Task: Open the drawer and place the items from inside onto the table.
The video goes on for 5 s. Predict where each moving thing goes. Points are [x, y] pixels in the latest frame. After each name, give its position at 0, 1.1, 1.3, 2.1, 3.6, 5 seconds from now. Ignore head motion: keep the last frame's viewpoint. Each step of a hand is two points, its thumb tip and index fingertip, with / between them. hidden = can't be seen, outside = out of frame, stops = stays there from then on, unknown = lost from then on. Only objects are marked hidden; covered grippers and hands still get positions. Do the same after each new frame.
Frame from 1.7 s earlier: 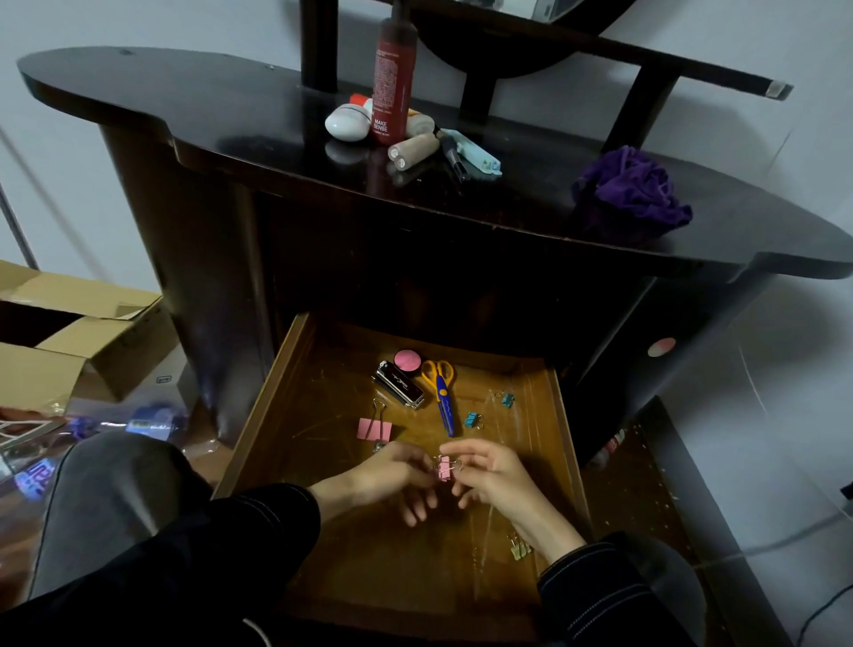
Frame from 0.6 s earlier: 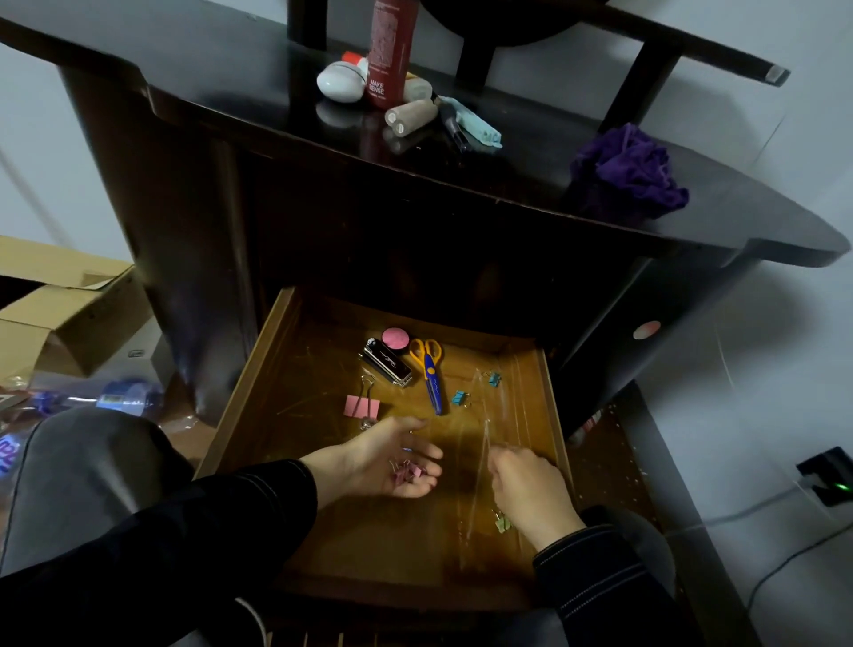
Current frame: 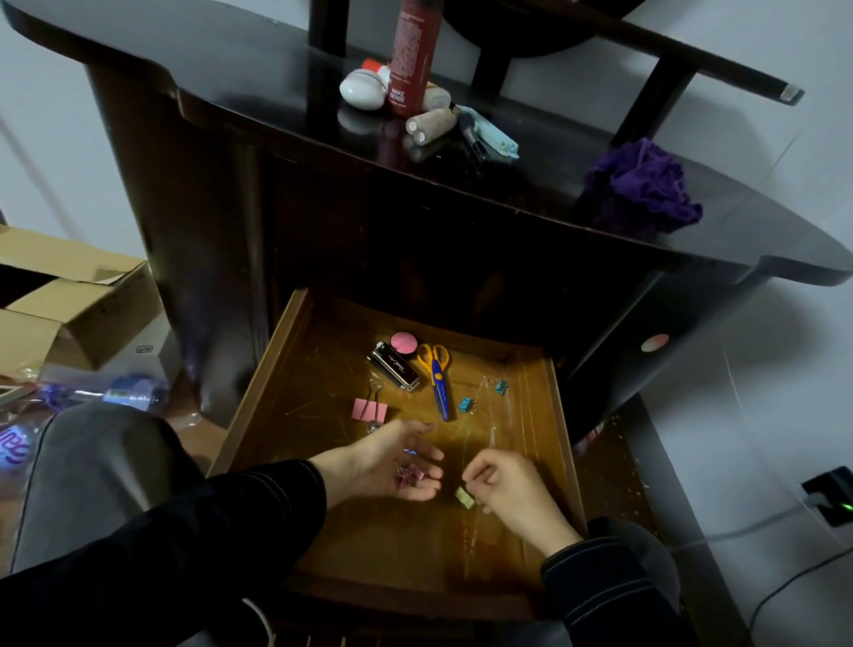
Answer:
small pink binder clips: [411, 475] [395, 464] [396, 459] [394, 455] hidden hidden
small yellow binder clip: [465, 498] [399, 444] [397, 438] [397, 437] hidden hidden
teal binder clip: [467, 404] [467, 404] [463, 406] [458, 405] hidden [300, 83]
teal binder clip: [501, 387] [501, 387] [501, 387] [501, 387] [466, 416] [347, 109]
left hand: [432, 429]/[440, 460] [416, 421]/[418, 443] [414, 411]/[421, 436] [410, 402]/[421, 433] [401, 398]/[397, 413] [302, 8]/[309, 62]
right hand: [470, 483]/[464, 481] [474, 402]/[482, 386] [470, 406]/[465, 401] [462, 400]/[456, 397] [468, 408]/[465, 405] [357, 101]/[357, 120]

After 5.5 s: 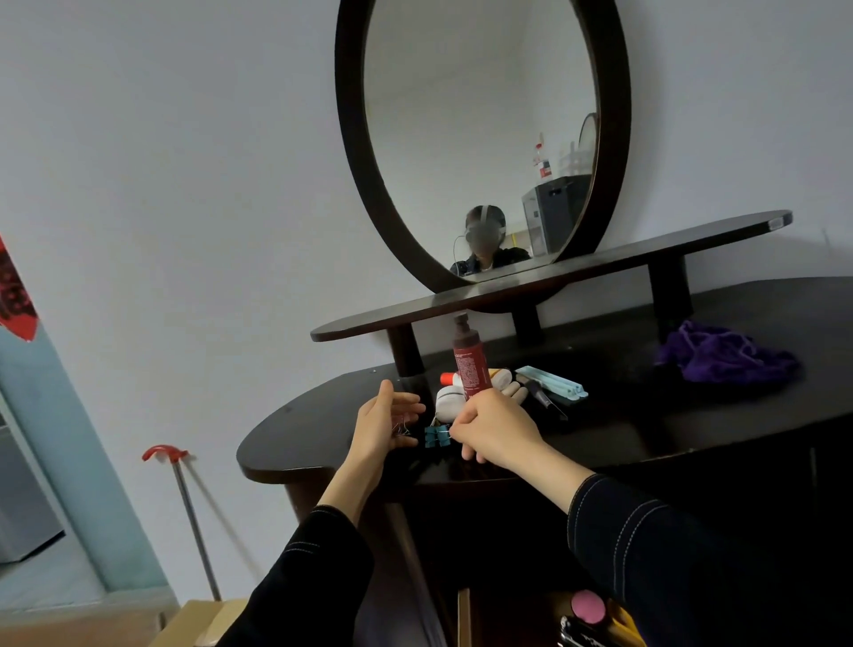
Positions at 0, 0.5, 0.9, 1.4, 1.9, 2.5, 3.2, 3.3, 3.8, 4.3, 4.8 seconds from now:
orange and blue scissors: [629, 627] [629, 627] [629, 627] [629, 627] [629, 627] [651, 639] outside outside outside outside [502, 512]
black and silver stapler: [578, 635] [578, 635] [578, 635] [578, 635] [578, 635] [578, 635] [578, 635] [578, 635] [584, 643] outside [605, 422]
left hand: [386, 380]/[420, 401] [413, 391]/[433, 399] [425, 425]/[444, 409] [426, 479]/[429, 447] outside outside outside [538, 643]/[544, 642] [515, 639]/[533, 643] [526, 642]/outside [499, 478]/[521, 494]
right hand: [463, 429]/[460, 447] [453, 428]/[457, 419] [451, 428]/[452, 418] [504, 441]/[496, 433] outside outside outside outside outside outside [615, 371]/[622, 397]

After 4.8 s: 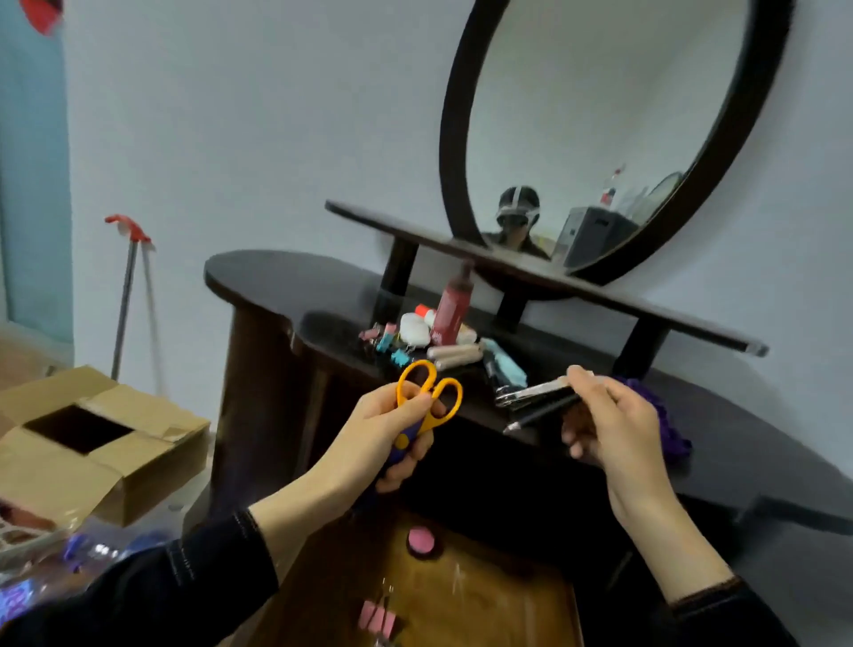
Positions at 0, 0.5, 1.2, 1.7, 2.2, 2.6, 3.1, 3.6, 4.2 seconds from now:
orange and blue scissors: [413, 424] [473, 350] [480, 342] [567, 333] [552, 378] stops
black and silver stapler: [536, 402] [560, 379] [528, 374] stops
blue binder clips: outside outside outside outside outside outside outside outside [365, 642]
left hand: [432, 393]/[440, 416] [485, 328]/[493, 348] [481, 332]/[497, 325] [493, 326]/[492, 329] [497, 349]/[501, 356] [487, 415]/[482, 436] [372, 618]/[370, 638] [377, 632]/outside [383, 602]/[388, 639]
right hand: [569, 368]/[559, 392] [573, 378]/[583, 381] [522, 357]/[510, 372] [573, 362]/[548, 372] [568, 381]/[573, 398] [568, 439]/[559, 436] [425, 640]/[423, 630] outside [415, 626]/[411, 626]

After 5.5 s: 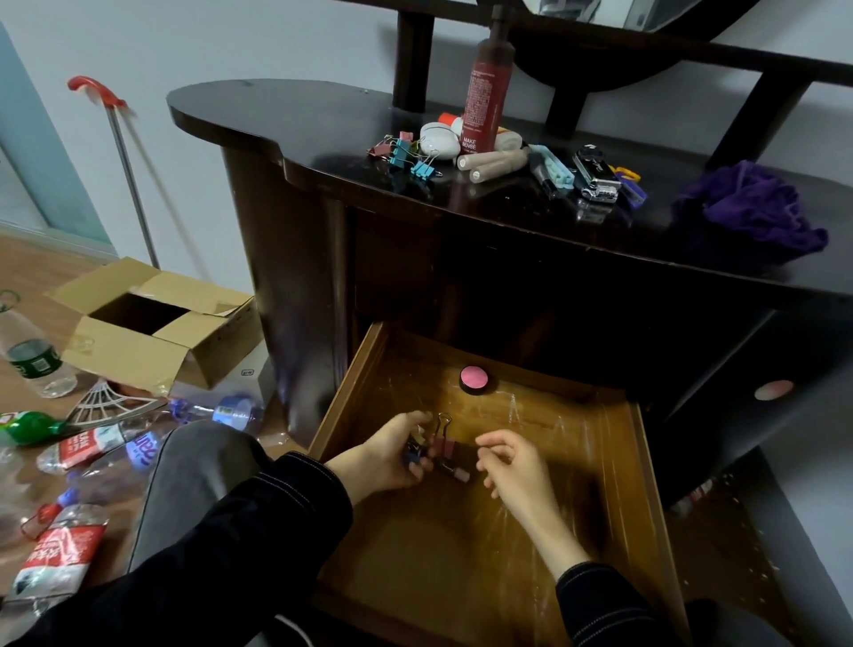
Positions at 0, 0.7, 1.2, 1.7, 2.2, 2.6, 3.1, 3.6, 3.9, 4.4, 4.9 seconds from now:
blue binder clips: [413, 454] [405, 432] hidden hidden hidden hidden hidden [367, 149] stops
olive yellow binder clips: [422, 438] [419, 426] hidden hidden hidden [399, 151] stops
large pink binder clip: [441, 447] [448, 438] [511, 355] [488, 156] [474, 171] [473, 171] [479, 168] stops
small clear bottle with white cap: [454, 471] [454, 471] [454, 471] [454, 471] [454, 471] [454, 471] [454, 471] [454, 471] [454, 471] [454, 471] [452, 451]
left hand: [432, 421]/[434, 442] [434, 405]/[428, 421] [449, 358]/[423, 390] [392, 92]/[359, 117] [407, 130]/[406, 143] [435, 155]/[418, 125] [426, 167]/[411, 126] [413, 186]/[378, 132] [446, 402]/[451, 383] [434, 459]/[445, 444] [452, 457]/[444, 452]
right hand: [482, 451]/[476, 443] [461, 412]/[456, 428] [526, 302]/[524, 327] [516, 124]/[508, 148] [491, 135]/[491, 167] [491, 140]/[490, 167] [493, 146]/[500, 174] [530, 225]/[523, 238] [494, 440]/[490, 436] [464, 477]/[468, 443] [469, 444]/[465, 451]

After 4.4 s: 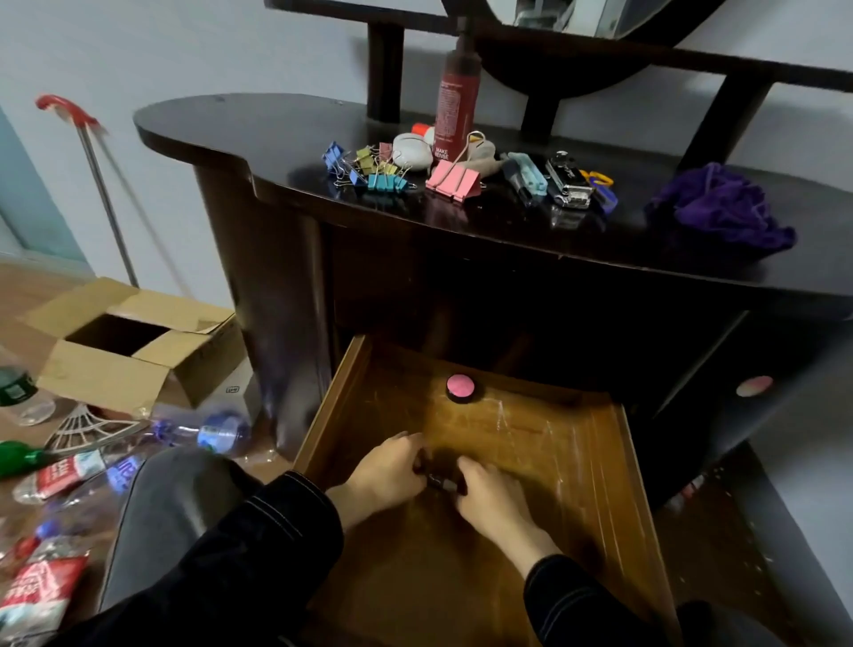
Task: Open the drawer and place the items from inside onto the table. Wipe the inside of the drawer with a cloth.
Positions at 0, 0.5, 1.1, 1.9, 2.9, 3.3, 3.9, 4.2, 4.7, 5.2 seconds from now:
small clear bottle with white cap: [443, 483] [439, 463] [419, 421] [477, 344] [627, 181] [614, 183] stops
round black case with pink lid: [460, 387] [460, 387] [454, 387] [607, 351] [650, 201] stops
purple cloth: [721, 208] [721, 208] [721, 208] [721, 208] [721, 208] [702, 200] [809, 207] [789, 284] [505, 457] [473, 451]
left hand: [422, 472]/[432, 455] [440, 468]/[432, 464] [425, 428]/[414, 425] [491, 358]/[487, 349] [647, 188]/[621, 180] [622, 192]/[617, 165] [642, 135]/[625, 127] [741, 244]/[751, 186] [482, 445]/[491, 422] [375, 381]/[388, 363]
right hand: [454, 487]/[457, 452] [457, 454]/[452, 462] [445, 394]/[455, 369] [586, 369]/[590, 328] [674, 183]/[675, 187] [682, 212]/[728, 161] [827, 180]/[830, 179] [827, 247]/[792, 238] [491, 426]/[485, 399] [449, 457]/[466, 431]

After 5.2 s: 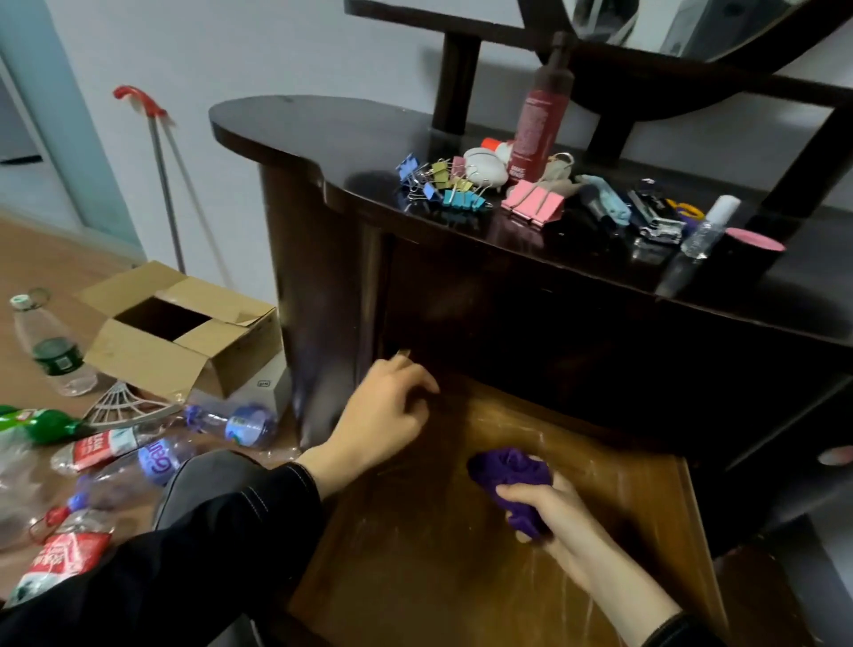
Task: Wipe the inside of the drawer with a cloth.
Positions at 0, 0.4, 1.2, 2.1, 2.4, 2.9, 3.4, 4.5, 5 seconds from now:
purple cloth: [513, 486] [457, 392] [424, 407] [418, 409] [424, 401] [414, 420] [413, 433] [390, 458] [411, 439]
left hand: [423, 403]/[437, 385] [396, 375]/[393, 365] [395, 374]/[392, 362] [396, 375]/[393, 363] [384, 375]/[391, 365] [382, 382]/[391, 368] stops
right hand: [492, 493]/[510, 465] [450, 401]/[451, 377] [414, 426]/[418, 392] [426, 422]/[414, 409] [427, 393]/[428, 380] [409, 441]/[406, 417] [408, 452]/[406, 422] [391, 470]/[386, 454] [415, 452]/[402, 432]

